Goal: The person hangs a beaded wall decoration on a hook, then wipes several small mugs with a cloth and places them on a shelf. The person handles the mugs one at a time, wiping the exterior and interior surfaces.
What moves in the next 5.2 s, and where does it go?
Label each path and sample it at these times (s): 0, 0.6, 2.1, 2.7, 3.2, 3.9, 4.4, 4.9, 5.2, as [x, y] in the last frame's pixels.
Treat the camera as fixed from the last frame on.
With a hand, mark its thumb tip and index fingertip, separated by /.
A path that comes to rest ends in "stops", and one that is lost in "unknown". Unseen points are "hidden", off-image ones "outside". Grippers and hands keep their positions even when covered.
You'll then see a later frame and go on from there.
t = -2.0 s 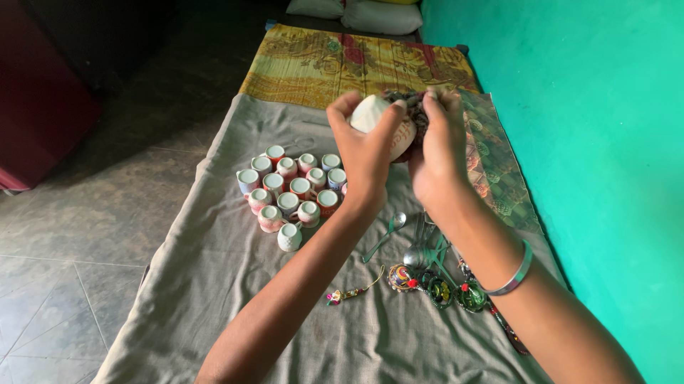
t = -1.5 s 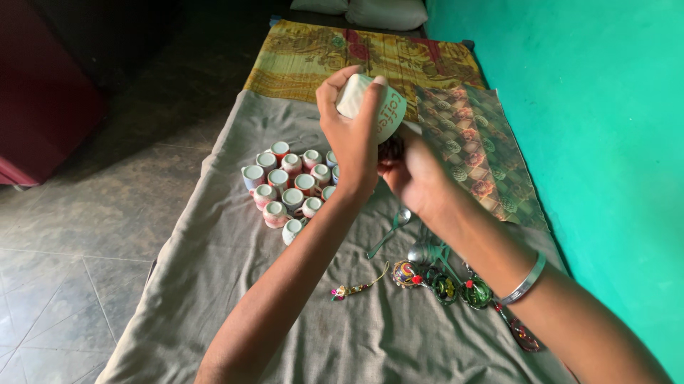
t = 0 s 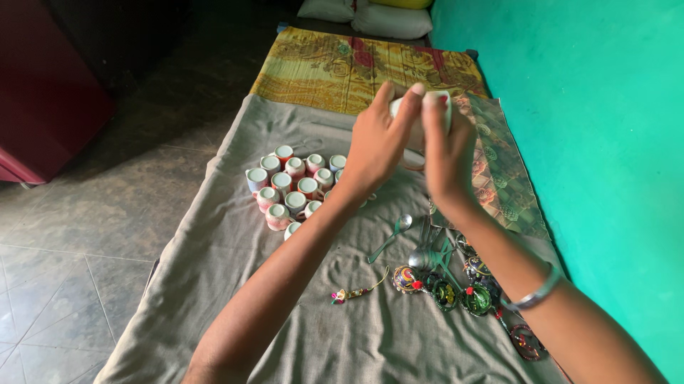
white coffee mug with red heart: [418, 126] [398, 126] [384, 139] [382, 147] [379, 149] [384, 132] [401, 149] [380, 116] [420, 127]
maroon and grey checked cloth: [442, 102] [405, 148] [392, 155] [388, 168] [387, 165] [388, 162] [436, 134] [413, 112] [435, 123]
left hand: [417, 92]/[408, 107] [369, 97]/[391, 114] [371, 90]/[375, 124] [377, 93]/[368, 133] [363, 95]/[378, 132] [362, 69]/[384, 113] [411, 110]/[414, 120] [382, 99]/[390, 112] [409, 118]/[423, 126]
right hand: [435, 101]/[423, 107] [383, 151]/[397, 124] [378, 192]/[388, 160] [389, 187]/[390, 163] [378, 189]/[369, 168] [375, 179]/[385, 141] [413, 143]/[415, 139] [404, 141]/[416, 112] [459, 103]/[439, 94]

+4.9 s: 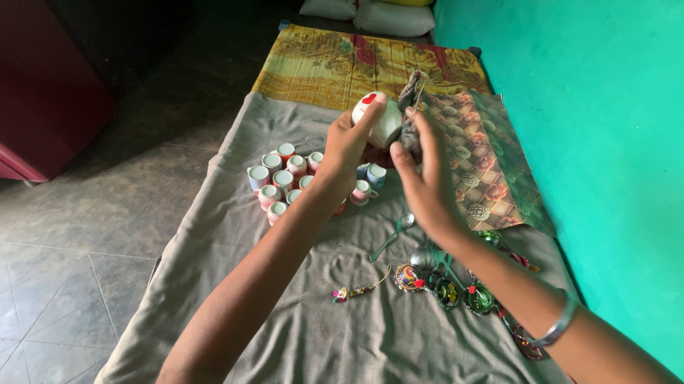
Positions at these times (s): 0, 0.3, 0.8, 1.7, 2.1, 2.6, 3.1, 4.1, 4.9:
white coffee mug with red heart: [378, 119] [418, 130] [392, 105] [403, 113] [390, 107] [370, 91] [398, 100] [376, 87] [382, 101]
maroon and grey checked cloth: [410, 115] [432, 126] [406, 91] [415, 109] [397, 130] [383, 102] [425, 105] [385, 103] [409, 106]
left hand: [380, 103]/[389, 116] [407, 122]/[421, 129] [391, 101]/[408, 115] [411, 123]/[404, 139] [394, 111]/[400, 122] [371, 86]/[384, 99] [393, 99]/[403, 117] [372, 87]/[372, 111] [398, 121]/[393, 116]
right hand: [402, 145]/[413, 116] [456, 106]/[436, 97] [417, 99]/[410, 78] [420, 57]/[410, 55] [405, 100]/[403, 88] [389, 122]/[400, 80] [423, 61]/[402, 64] [392, 116]/[393, 75] [417, 107]/[415, 87]

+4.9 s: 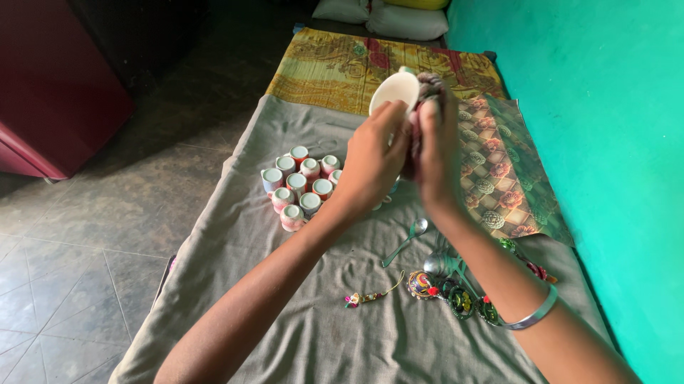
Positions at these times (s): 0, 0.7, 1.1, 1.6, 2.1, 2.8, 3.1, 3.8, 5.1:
white coffee mug with red heart: [397, 101] [380, 107] [375, 125] [381, 126] [361, 117] [372, 117] [359, 108] [388, 114] [369, 113]
maroon and grey checked cloth: [423, 107] [410, 117] [413, 111] [403, 96] [374, 129] [409, 103] [376, 128] [416, 104] [403, 109]
left hand: [413, 121]/[407, 117] [372, 79]/[383, 92] [345, 92]/[390, 101] [348, 93]/[376, 103] [327, 99]/[370, 104] [335, 101]/[374, 97] [320, 104]/[368, 100] [362, 101]/[393, 124] [341, 91]/[371, 126]
right hand: [432, 107]/[430, 88] [392, 115]/[401, 103] [401, 106]/[417, 77] [410, 88]/[410, 65] [373, 127]/[370, 106] [398, 88]/[398, 66] [375, 137]/[372, 113] [405, 98]/[404, 75] [391, 109]/[389, 90]

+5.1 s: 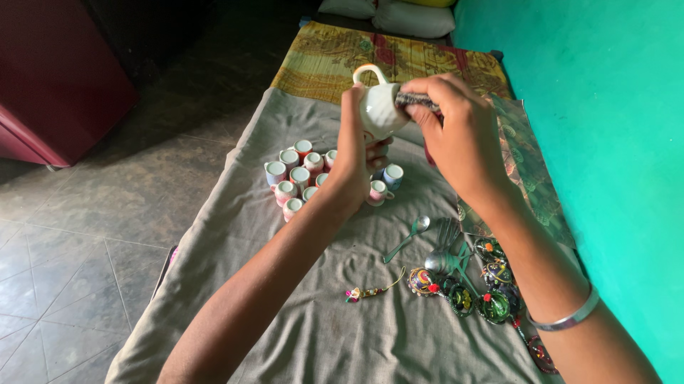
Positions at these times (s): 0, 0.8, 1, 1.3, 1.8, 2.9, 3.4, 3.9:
white coffee mug with red heart: [382, 109] [392, 111] [403, 101] [384, 101] [393, 103] [392, 99] [397, 102] [390, 93]
maroon and grey checked cloth: [419, 107] [427, 94] [444, 102] [417, 102] [439, 96] [426, 91] [433, 90] [408, 114]
left hand: [355, 86]/[383, 123] [371, 88]/[394, 121] [376, 78]/[400, 108] [363, 76]/[389, 112] [375, 79]/[393, 105] [366, 70]/[405, 93] [363, 75]/[406, 95] [355, 66]/[405, 80]
right hand: [406, 106]/[406, 86] [424, 93]/[418, 75] [443, 94]/[435, 75] [417, 97]/[416, 81] [429, 85]/[427, 68] [419, 84]/[422, 68] [425, 79]/[428, 61] [400, 121]/[402, 94]

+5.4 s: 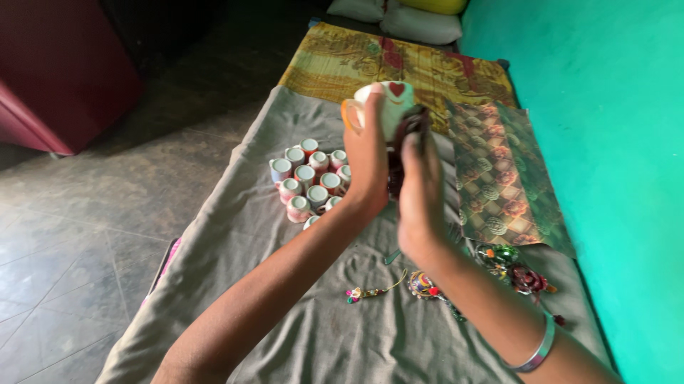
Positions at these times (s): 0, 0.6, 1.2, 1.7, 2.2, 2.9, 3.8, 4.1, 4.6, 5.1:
white coffee mug with red heart: [388, 109] [423, 118] [392, 115] [430, 133] [428, 134] [417, 115] [418, 117] [411, 109] [425, 117] [396, 128]
maroon and grey checked cloth: [407, 137] [444, 154] [407, 124] [456, 134] [449, 136] hidden [436, 115] [421, 117] [451, 93] [413, 128]
left hand: [372, 94]/[383, 97] [419, 99]/[421, 96] [399, 115]/[407, 129] [436, 145]/[431, 145] [433, 153]/[429, 147] [420, 115]/[415, 130] [431, 150]/[434, 139] [427, 144]/[426, 129] [432, 147]/[428, 131] [400, 114]/[410, 115]
right hand: [418, 138]/[413, 119] [452, 112]/[426, 107] [411, 145]/[422, 113] [460, 107]/[444, 98] [439, 116]/[424, 106] [440, 110]/[429, 94] [445, 95]/[444, 65] [432, 102]/[430, 75] [468, 70]/[444, 70] [426, 124]/[424, 100]

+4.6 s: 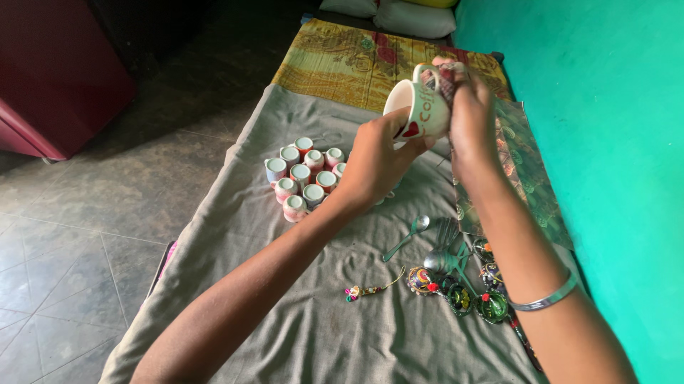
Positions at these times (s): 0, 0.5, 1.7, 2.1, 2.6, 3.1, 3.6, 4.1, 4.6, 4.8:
white coffee mug with red heart: [419, 111] [390, 123] [394, 121] [406, 142] [397, 142] [389, 143] [445, 125] [415, 119] [403, 120] [379, 101]
maroon and grey checked cloth: [445, 85] [406, 122] [412, 107] [404, 96] [393, 118] [411, 122] [462, 110] [447, 103] [425, 88] [401, 100]
left hand: [427, 141]/[423, 125] [394, 108]/[404, 109] [400, 108]/[407, 114] [398, 101]/[401, 132] [378, 89]/[393, 131] [353, 81]/[375, 108] [471, 140]/[450, 88] [412, 102]/[411, 108] [387, 91]/[384, 101] [362, 79]/[364, 93]
right hand: [461, 61]/[437, 62] [420, 117]/[416, 94] [420, 92]/[414, 77] [415, 90]/[400, 76] [403, 102]/[397, 83] [396, 93]/[397, 103] [466, 77]/[455, 88] [453, 75]/[441, 80] [429, 91]/[411, 78] [410, 112]/[410, 76]

